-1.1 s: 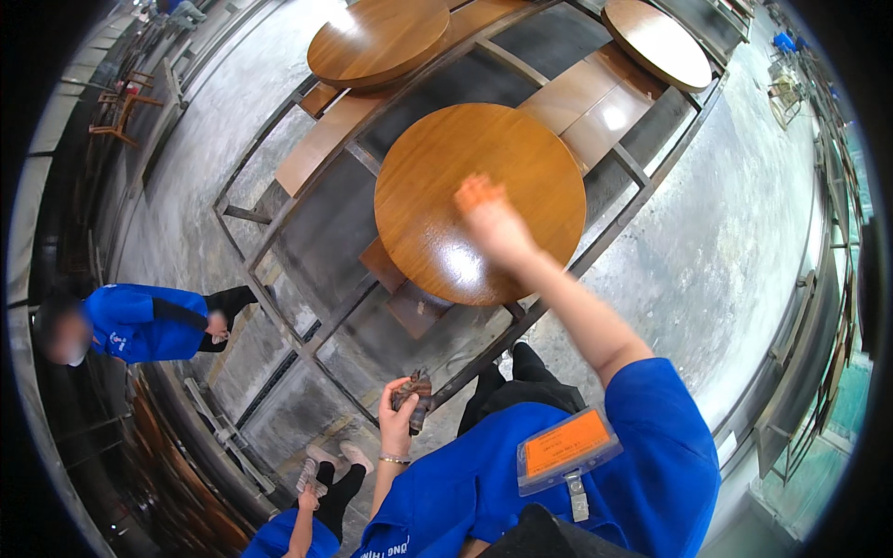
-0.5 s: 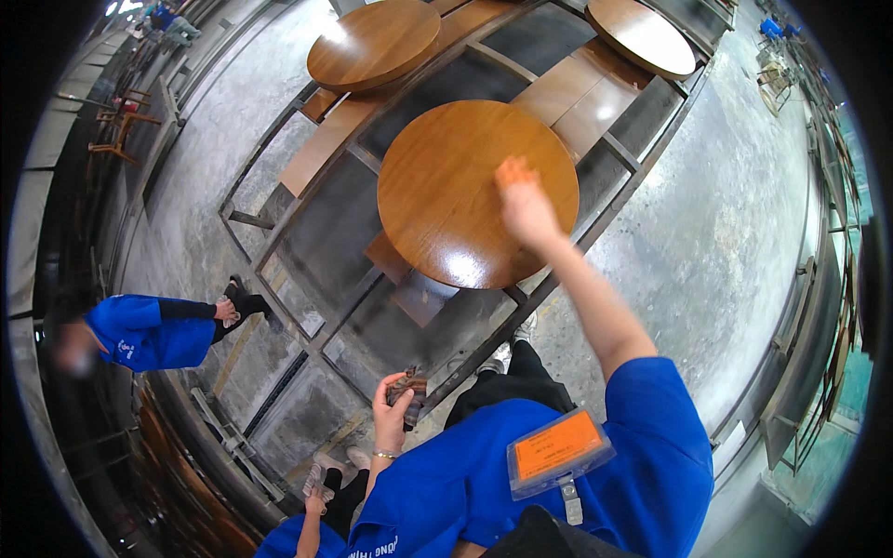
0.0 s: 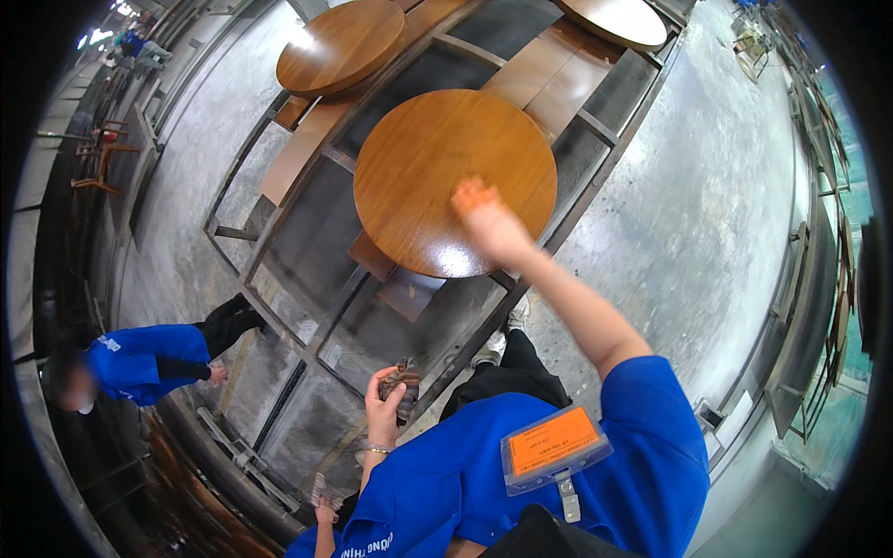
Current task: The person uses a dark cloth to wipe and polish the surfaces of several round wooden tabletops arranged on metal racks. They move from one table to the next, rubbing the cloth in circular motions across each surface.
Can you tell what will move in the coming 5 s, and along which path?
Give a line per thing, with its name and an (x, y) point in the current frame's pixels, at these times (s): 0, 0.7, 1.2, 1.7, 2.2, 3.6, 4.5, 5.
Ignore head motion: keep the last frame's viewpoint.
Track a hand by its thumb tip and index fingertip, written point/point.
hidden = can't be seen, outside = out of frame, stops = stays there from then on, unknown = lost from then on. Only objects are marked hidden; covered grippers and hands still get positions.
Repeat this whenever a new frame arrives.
dark bunched cloth: (400, 386) (396, 392) (427, 372) (459, 373) (448, 391) (409, 430) (394, 429) (388, 410)
left hand: (403, 386)/(395, 370) (395, 390)/(386, 375) (427, 364)/(415, 351) (457, 366)/(443, 356) (444, 382)/(430, 373) (409, 425)/(398, 415) (392, 424)/(383, 413) (386, 405)/(378, 393)
right hand: (479, 226)/(462, 195) (523, 193)/(518, 159) (545, 131)/(543, 99) (495, 113)/(484, 88) (482, 111)/(470, 85) (405, 196)/(386, 174) (468, 191)/(449, 160) (496, 216)/(474, 185)

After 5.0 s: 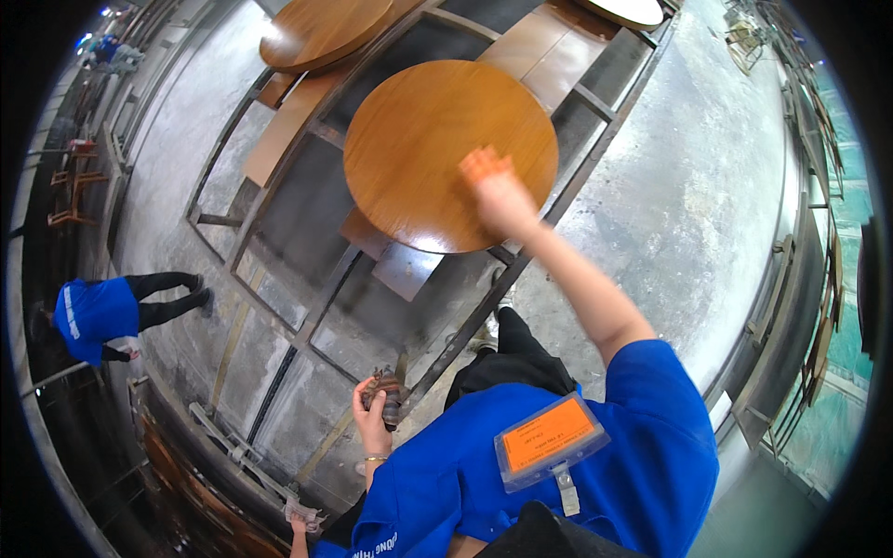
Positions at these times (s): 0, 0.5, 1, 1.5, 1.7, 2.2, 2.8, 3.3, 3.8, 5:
dark bunched cloth: (384, 395) (398, 348) (442, 208) (469, 189) (462, 220) (511, 148) (521, 119) (451, 160) (400, 237) (463, 67)
left hand: (382, 390)/(372, 378) (397, 341)/(383, 328) (460, 208)/(439, 192) (495, 199)/(478, 180) (482, 220)/(464, 206) (535, 157)/(520, 139) (538, 137)/(522, 117) (468, 164)/(450, 155) (413, 233)/(393, 231) (470, 81)/(458, 67)
right hand: (490, 195)/(467, 164) (577, 93)/(585, 68) (621, 106)/(623, 83) (688, 147)/(693, 129) (689, 164)/(694, 146) (669, 132)/(664, 112) (672, 146)/(664, 126) (682, 165)/(678, 147) (677, 157)/(672, 136) (690, 191)/(687, 173)

